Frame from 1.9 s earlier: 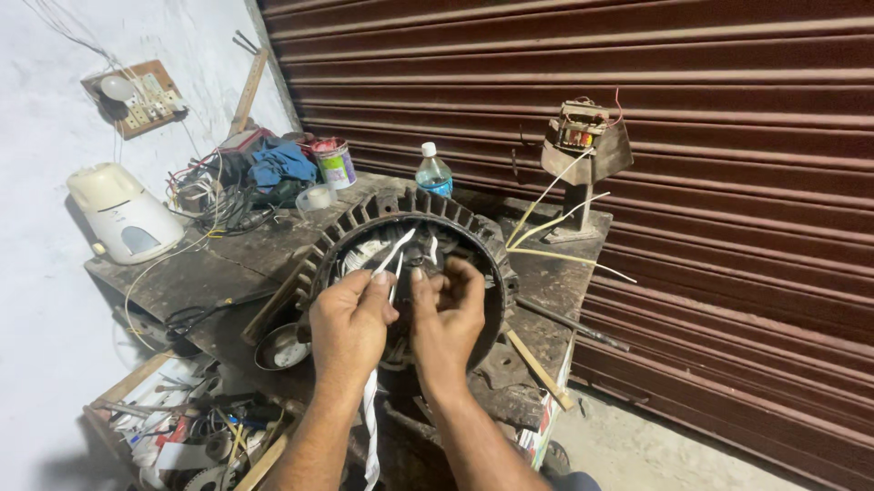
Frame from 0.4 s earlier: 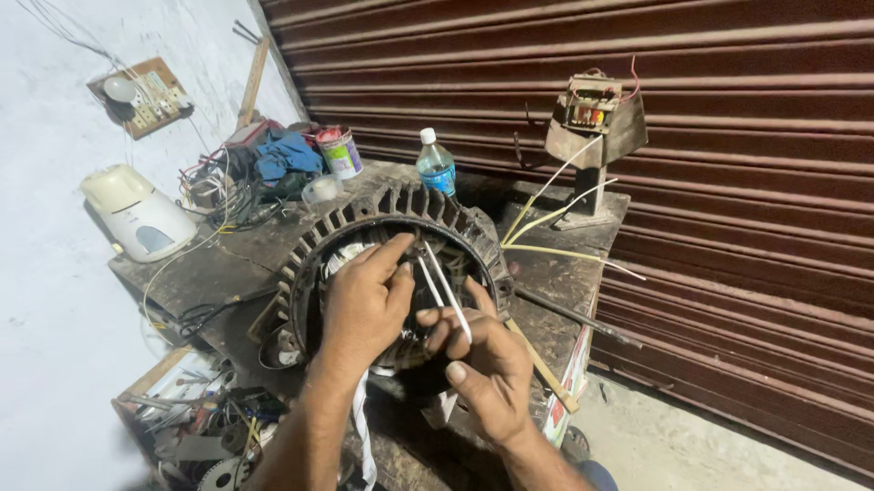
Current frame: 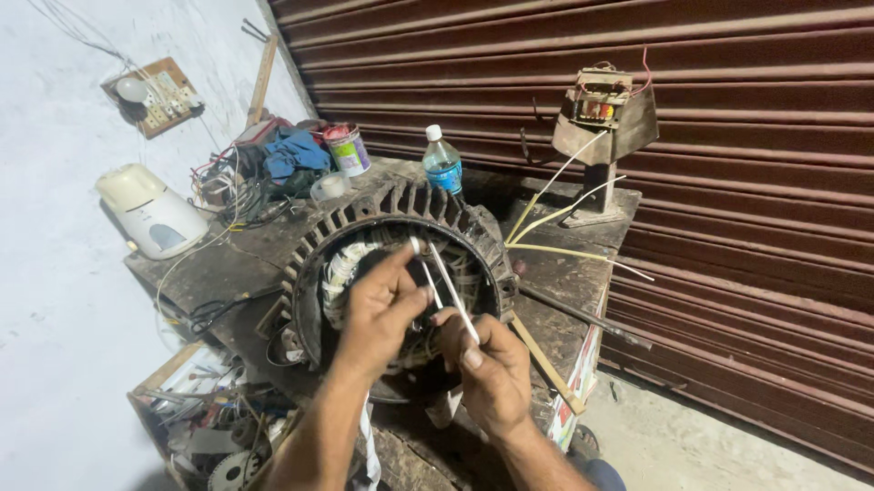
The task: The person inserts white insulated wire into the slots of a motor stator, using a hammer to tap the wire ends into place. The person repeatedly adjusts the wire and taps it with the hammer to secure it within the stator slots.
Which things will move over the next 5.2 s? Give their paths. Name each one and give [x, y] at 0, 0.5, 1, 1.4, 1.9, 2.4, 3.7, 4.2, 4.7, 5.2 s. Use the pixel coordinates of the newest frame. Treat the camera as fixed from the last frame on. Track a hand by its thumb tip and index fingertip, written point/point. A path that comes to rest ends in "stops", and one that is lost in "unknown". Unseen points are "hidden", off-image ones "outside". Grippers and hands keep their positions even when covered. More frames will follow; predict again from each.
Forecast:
white binding strip: [455, 297] [464, 302] [457, 304] [455, 315] [498, 294] [481, 314] [454, 216] [443, 221] [419, 301] [431, 291]
red-tipped hammer with metal handle: [574, 314] [574, 314] [574, 314] [574, 314] [574, 314] [617, 346] [460, 266] [613, 361] [549, 316] [572, 333]
left hand: [425, 295]/[416, 246] [402, 252]/[398, 242] [406, 245]/[396, 238] [390, 255]/[390, 254] [432, 346]/[457, 337] [411, 336]/[423, 321] [414, 194]/[427, 193] [400, 201]/[416, 202] [385, 281]/[401, 273] [406, 250]/[395, 245]
right hand: [473, 354]/[472, 356] [492, 350]/[479, 366] [489, 362]/[472, 384] [502, 375]/[481, 404] [535, 343]/[521, 349] [543, 323]/[552, 306] [427, 307]/[447, 295] [637, 385]/[635, 379] [560, 308]/[557, 294] [457, 389]/[454, 376]

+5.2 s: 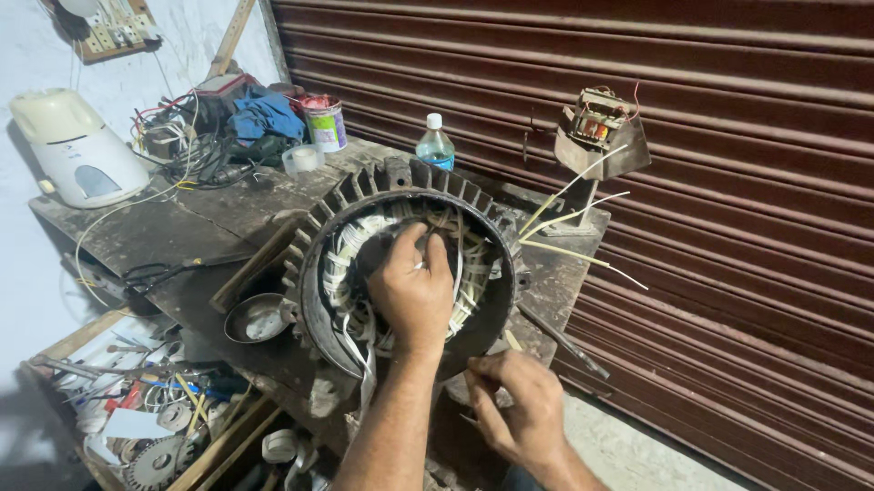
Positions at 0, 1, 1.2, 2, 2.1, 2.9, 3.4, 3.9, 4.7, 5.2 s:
white binding strip: [455, 280] [430, 242] [425, 245] [467, 279] [471, 283] [484, 296] [486, 304] [487, 323] [548, 301] [497, 324]
red-tipped hammer with metal handle: [557, 338] [557, 338] [557, 338] [557, 338] [557, 338] [557, 338] [557, 338] [557, 338] [557, 338] [540, 321]
left hand: [435, 235]/[422, 228] [409, 265]/[406, 262] [413, 270]/[410, 258] [434, 317]/[449, 265] [438, 312]/[450, 258] [458, 264]/[458, 201] [449, 227]/[444, 215] [454, 240]/[457, 228] [470, 305]/[497, 292] [458, 297]/[473, 287]
right hand: [475, 381]/[476, 368] [412, 247]/[412, 236] [422, 252]/[413, 260] [450, 332]/[453, 325] [456, 347]/[463, 337] [489, 376]/[475, 359] [500, 406]/[485, 391] [489, 416]/[488, 395] [600, 380]/[570, 351] [558, 341]/[561, 324]

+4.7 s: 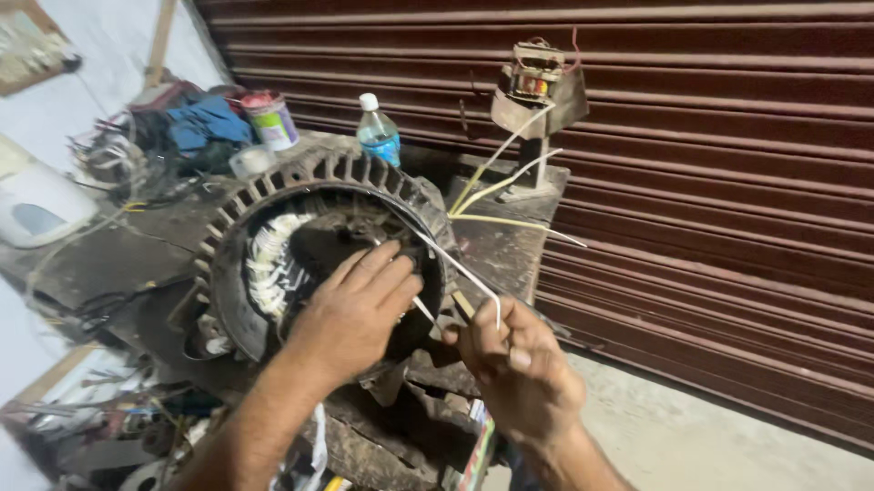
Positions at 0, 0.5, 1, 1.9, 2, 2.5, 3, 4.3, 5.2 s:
white binding strip: [464, 277] [419, 307] [406, 301] [390, 322] [392, 325] [395, 322] [403, 300] [388, 327] [451, 226]
red-tipped hammer with metal handle: [574, 341] [495, 292] [449, 259] [411, 231] [397, 267] [375, 287] [362, 237] [457, 305] [457, 305]
left hand: [389, 292]/[415, 274] [375, 285]/[390, 273] [373, 289]/[385, 272] [361, 290]/[373, 277] [360, 292]/[370, 277] [374, 295]/[380, 279] [396, 336]/[400, 327] [357, 357]/[370, 339] [352, 233]/[344, 222]
right hand: [516, 354]/[490, 327] [515, 310]/[517, 292] [504, 290]/[501, 290] [471, 256]/[477, 244] [460, 269]/[464, 257] [457, 274]/[463, 263] [451, 205]/[448, 192] [515, 260]/[519, 250] [467, 232]/[433, 247]

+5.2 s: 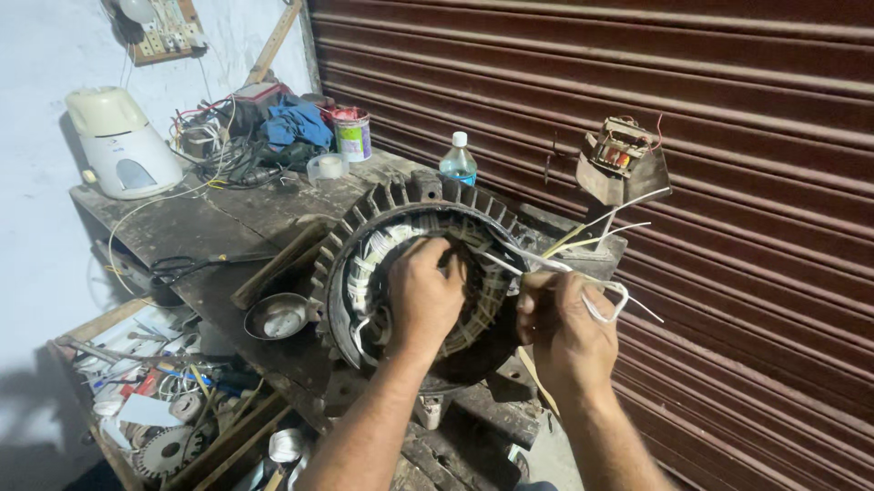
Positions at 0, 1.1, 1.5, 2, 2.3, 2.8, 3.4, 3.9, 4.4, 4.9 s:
white binding strip: [560, 270] [552, 278] [533, 258] [501, 247] [492, 263] [469, 278] [485, 282] [452, 257] [476, 277] [481, 324]
left hand: [458, 256]/[453, 244] [450, 284]/[452, 254] [476, 310]/[473, 297] [476, 341]/[469, 351] [449, 311]/[446, 315] [453, 287]/[460, 267] [459, 284]/[469, 276] [447, 267]/[436, 270] [469, 284]/[474, 273] [461, 269]/[460, 235]
right hand: [577, 279]/[536, 285] [563, 288]/[526, 291] [547, 271]/[510, 284] [506, 261]/[488, 244] [500, 287]/[487, 262] [471, 340]/[460, 322] [451, 363]/[452, 340] [418, 318]/[451, 275] [461, 331]/[458, 307] [449, 433]/[431, 402]

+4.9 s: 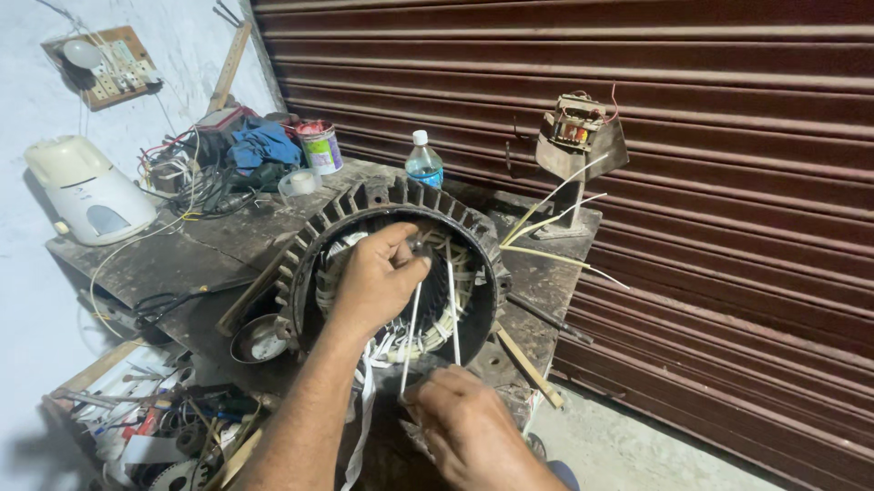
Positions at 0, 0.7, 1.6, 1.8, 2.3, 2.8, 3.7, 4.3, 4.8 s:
white binding strip: [452, 314] [488, 328] [510, 334] [510, 353] [487, 361] [479, 348] [477, 336] [475, 334] [456, 335]
long flat wooden stick: [529, 366] [529, 366] [529, 366] [529, 366] [554, 355] [500, 307] [452, 230] [408, 266] [455, 262]
left hand: [427, 263]/[421, 230] [413, 248]/[421, 234] [455, 330]/[464, 315] [452, 327]/[455, 321] [450, 319]/[464, 311] [440, 312]/[452, 298] [411, 323]/[427, 311] [409, 326]/[424, 315] [397, 329]/[409, 318]
right hand: [431, 424]/[410, 397] [478, 421]/[467, 392] [535, 411]/[531, 383] [585, 331]/[588, 323] [594, 402]/[596, 395] [573, 411]/[565, 366] [579, 362]/[543, 289] [565, 310]/[524, 233] [593, 274]/[559, 217]

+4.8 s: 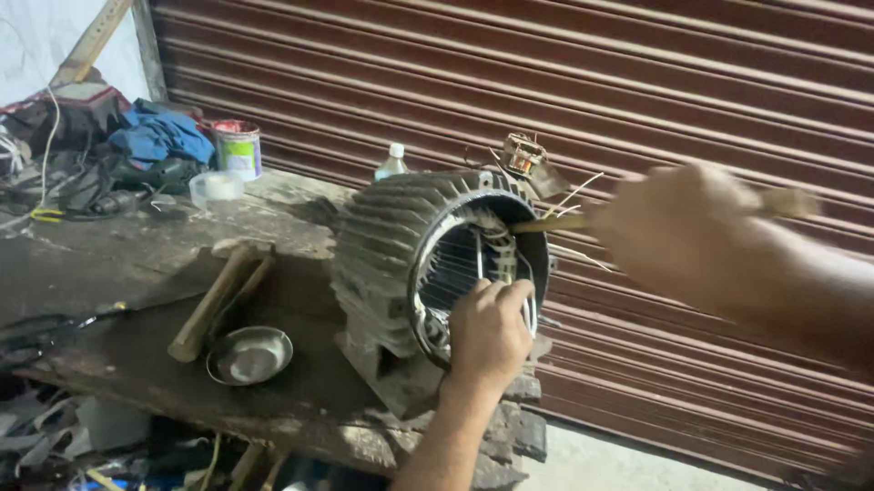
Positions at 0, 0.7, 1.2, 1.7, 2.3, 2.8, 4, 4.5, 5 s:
white binding strip: [530, 307] [511, 323] [527, 323] [535, 371] [520, 339] stops
long flat wooden stick: [642, 214] [616, 267] [675, 242] hidden hidden hidden hidden hidden hidden
short wooden stick: hidden hidden hidden outside outside outside [555, 213] [547, 208] [548, 213]
left hand: [518, 299]/[530, 286] [510, 292]/[516, 283] [528, 290]/[542, 274] [560, 418]/[553, 395] outside outside [510, 277]/[500, 260] [502, 263]/[506, 257] [506, 268]/[513, 262]
right hand: [715, 220]/[663, 187] [626, 317]/[622, 281] [630, 340]/[636, 304] [517, 330]/[499, 317] [525, 357]/[511, 342] [507, 349]/[492, 325] [559, 222]/[567, 204] [558, 212]/[561, 194] [551, 213]/[554, 206]

